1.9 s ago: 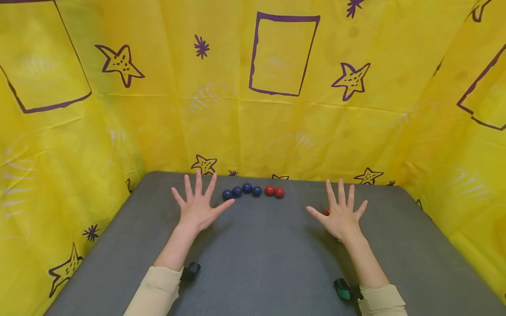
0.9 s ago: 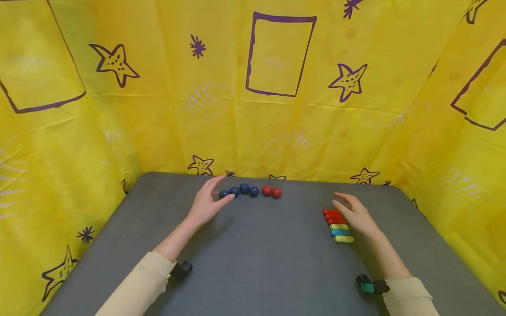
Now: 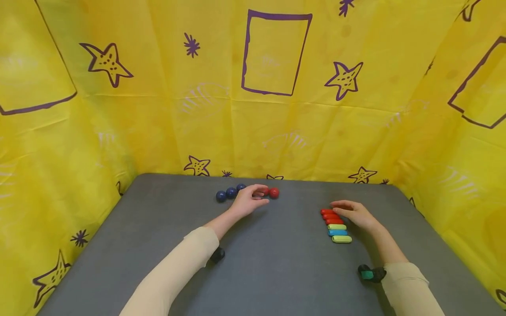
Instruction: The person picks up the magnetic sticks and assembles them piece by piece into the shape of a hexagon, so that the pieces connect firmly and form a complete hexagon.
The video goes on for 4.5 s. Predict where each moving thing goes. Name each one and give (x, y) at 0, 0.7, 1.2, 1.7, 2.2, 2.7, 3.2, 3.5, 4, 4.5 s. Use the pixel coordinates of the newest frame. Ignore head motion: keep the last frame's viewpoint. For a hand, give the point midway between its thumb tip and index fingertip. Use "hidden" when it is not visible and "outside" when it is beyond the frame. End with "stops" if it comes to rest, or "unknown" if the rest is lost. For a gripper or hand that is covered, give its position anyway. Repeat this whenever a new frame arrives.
red magnetic ball: (274, 192) (275, 191) (277, 196) (275, 206) (266, 217) (255, 229) (246, 239) (241, 248) stops
red magnetic stick: (328, 212) (328, 211) (325, 209) (316, 208) (299, 214) (274, 226) (260, 235) (256, 238) stops
left hand: (265, 195) (274, 191) (277, 199) (275, 208) (264, 218) (253, 230) (246, 241) (248, 242) stops
right hand: (331, 208) (331, 210) (326, 209) (317, 209) (300, 215) (274, 229) (260, 237) (253, 241) (264, 204) (262, 192)

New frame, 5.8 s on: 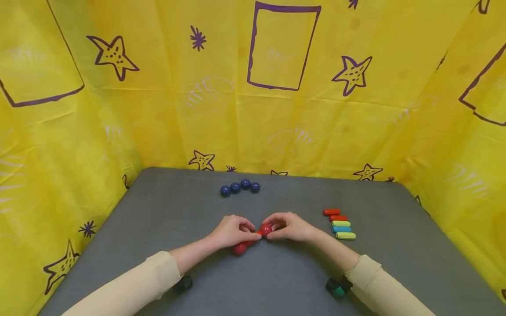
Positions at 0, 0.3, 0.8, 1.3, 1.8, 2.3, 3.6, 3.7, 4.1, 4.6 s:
red magnetic ball: (240, 249) (237, 254) (236, 253) (236, 254) (235, 254) (235, 254) (223, 264) stops
red magnetic ball: (266, 230) (263, 232) (263, 235) (264, 235) (263, 235) (262, 235) (251, 244) stops
red magnetic stick: (251, 241) (249, 245) (249, 245) (248, 245) (248, 245) (247, 245) (237, 253) stops
red magnetic stick: (332, 212) (332, 212) (330, 213) (321, 208) (279, 227) (274, 230) (265, 233) stops
dark blue magnetic ball: (255, 187) (255, 187) (255, 187) (255, 187) (255, 187) (255, 187) (255, 186) (258, 190) (272, 216) (276, 225)
right hand: (262, 232) (263, 234) (329, 210) (320, 212) (278, 229) (272, 233) (251, 188) (252, 190) (268, 218) (272, 228)

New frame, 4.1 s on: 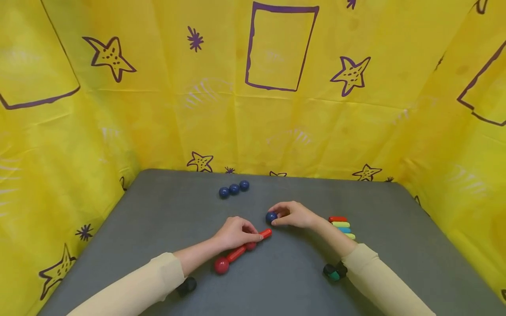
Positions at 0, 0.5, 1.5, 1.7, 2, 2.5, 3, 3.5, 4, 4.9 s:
red magnetic ball: (221, 266) (222, 266) (219, 266) (219, 266) (218, 268) (215, 269) (210, 276) (203, 288) stops
red magnetic ball: (251, 245) (250, 244) (249, 245) (249, 245) (247, 245) (245, 247) (239, 250) (231, 256) stops
red magnetic stick: (236, 255) (236, 254) (234, 254) (234, 254) (233, 256) (231, 257) (225, 262) (218, 271) stops
red magnetic stick: (264, 234) (264, 234) (262, 237) (262, 237) (260, 237) (258, 238) (253, 241) (245, 246) stops
red magnetic stick: (338, 219) (338, 219) (336, 218) (337, 217) (322, 213) (285, 227) (279, 228) (272, 230) stops
dark blue magnetic ball: (271, 218) (275, 227) (275, 228) (274, 228) (273, 228) (271, 230) (267, 230) (257, 239) stops
dark blue magnetic ball: (244, 185) (244, 185) (244, 185) (244, 185) (244, 185) (244, 185) (244, 185) (244, 185) (244, 185) (275, 211)
left hand: (257, 240) (257, 240) (266, 236) (265, 236) (264, 235) (262, 237) (265, 231) (262, 235) stops
right hand: (267, 219) (272, 230) (330, 215) (336, 219) (321, 217) (282, 229) (276, 231) (263, 215) (247, 186) (273, 213)

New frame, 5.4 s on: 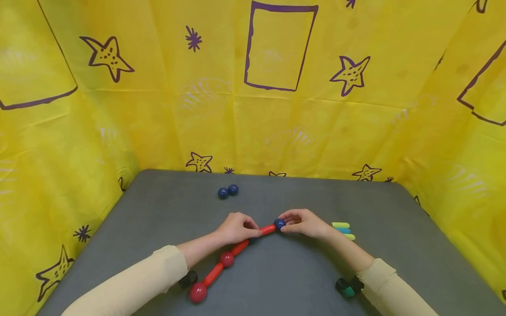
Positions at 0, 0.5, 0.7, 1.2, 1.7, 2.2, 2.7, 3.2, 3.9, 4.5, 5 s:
red magnetic ball: (198, 292) (191, 299) (191, 301) (191, 303) (190, 304) (189, 305) (181, 313) hidden hidden hidden hidden
red magnetic ball: (227, 259) (222, 263) (222, 264) (220, 265) (220, 266) (219, 266) (209, 276) (204, 284) (199, 285) (201, 283) (207, 276)
red magnetic stick: (213, 275) (207, 280) (207, 281) (206, 283) (206, 284) (205, 285) (196, 297) (192, 302) (189, 302) (190, 303) (195, 297)
red magnetic stick: (240, 248) (235, 252) (235, 252) (234, 253) (233, 253) (232, 253) (223, 261) (216, 266) (212, 268) (214, 266) (218, 260)
red magnetic stick: (267, 230) (261, 234) (261, 235) (260, 236) (259, 236) (258, 236) (250, 239) (241, 241) (237, 242) (238, 241) (241, 235)
dark blue magnetic ball: (252, 240) (248, 241) (248, 242) (246, 242) (246, 242) (245, 242) (236, 247) (228, 251) (224, 251) (225, 250) (230, 244)
dark blue magnetic ball: (280, 225) (275, 226) (275, 226) (273, 226) (272, 227) (271, 228) (262, 226) (253, 225) (249, 224) (250, 222) (253, 218)
dark blue magnetic ball: (233, 190) (233, 190) (233, 190) (233, 190) (233, 190) (233, 190) (233, 190) (233, 190) (233, 190) (278, 214) (281, 216)
yellow-green magnetic stick: (341, 225) (341, 225) (341, 225) (338, 224) (299, 223) (285, 225) (276, 225) (268, 225) (264, 225) (266, 223) (268, 219)
left hand: (257, 235) (267, 233) (267, 234) (264, 233) (263, 234) (262, 234) (267, 230) (260, 231) (256, 231) (257, 229) (259, 224)
right hand: (278, 226) (273, 227) (284, 223) (337, 224) (296, 225) (280, 227) (271, 229) (256, 206) (229, 191) (274, 216) (276, 219)

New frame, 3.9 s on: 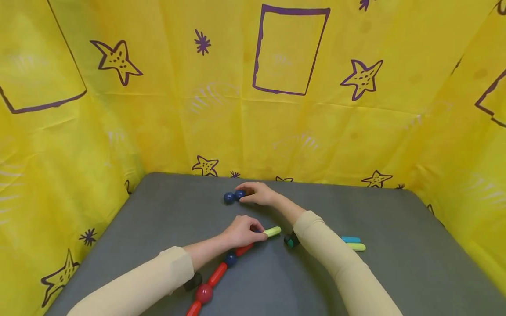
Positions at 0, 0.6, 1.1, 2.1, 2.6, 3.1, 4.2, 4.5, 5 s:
red magnetic ball: hidden hidden hidden outside outside (203, 313) (225, 285) stops
red magnetic ball: (204, 293) (206, 291) (212, 284) (211, 283) (212, 281) (213, 267) (213, 251) (213, 250) hidden
red magnetic stick: (194, 310) (194, 311) (200, 305) (199, 303) (202, 304) (208, 289) (218, 267) stops
red magnetic stick: (217, 275) (219, 273) (223, 267) (223, 266) (224, 264) (223, 251) (223, 237) stops
red magnetic stick: (244, 249) (244, 248) (248, 241) (248, 241) (248, 240) (246, 232) (248, 223) stops
dark blue magnetic ball: (230, 259) (231, 257) (235, 251) (234, 249) (234, 247) (231, 235) (232, 224) stops
dark blue magnetic ball: (255, 231) (257, 228) (259, 223) (260, 231) (260, 230) (261, 226) (261, 222) stops
dark blue magnetic ball: (240, 195) (286, 221) (289, 223) (289, 224) (290, 226) (291, 227) stops
left hand: (263, 238) (264, 236) (266, 230) (196, 303) outside outside (221, 289) (221, 286) (239, 271)
right hand: (235, 196) (281, 223) (283, 226) (285, 228) (286, 228) (287, 230) stops

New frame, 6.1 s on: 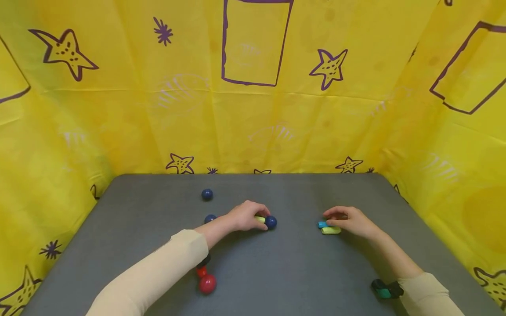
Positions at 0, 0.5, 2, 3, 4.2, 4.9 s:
red magnetic ball: (207, 284) (207, 284) (192, 292) (158, 308) stops
red magnetic stick: (202, 271) (202, 271) (187, 280) (151, 294) stops
red magnetic stick: hidden hidden (211, 222) (179, 230) (180, 231) (183, 229)
dark blue magnetic ball: (210, 219) (210, 219) (196, 226) (166, 235) (167, 235) (170, 233)
dark blue magnetic ball: (270, 222) (270, 222) (261, 222) (233, 228) (234, 226) hidden
dark blue magnetic ball: (207, 194) (207, 194) (207, 194) (207, 194) (267, 225) (267, 226)
light blue magnetic stick: (324, 225) (304, 219) (272, 226) (249, 233) (249, 229) (254, 227)
left hand: (266, 224) (265, 224) (266, 230) (240, 237) (241, 234) (251, 230)
right hand: (324, 221) (304, 222) (270, 228) (216, 195) (264, 228) (263, 229)

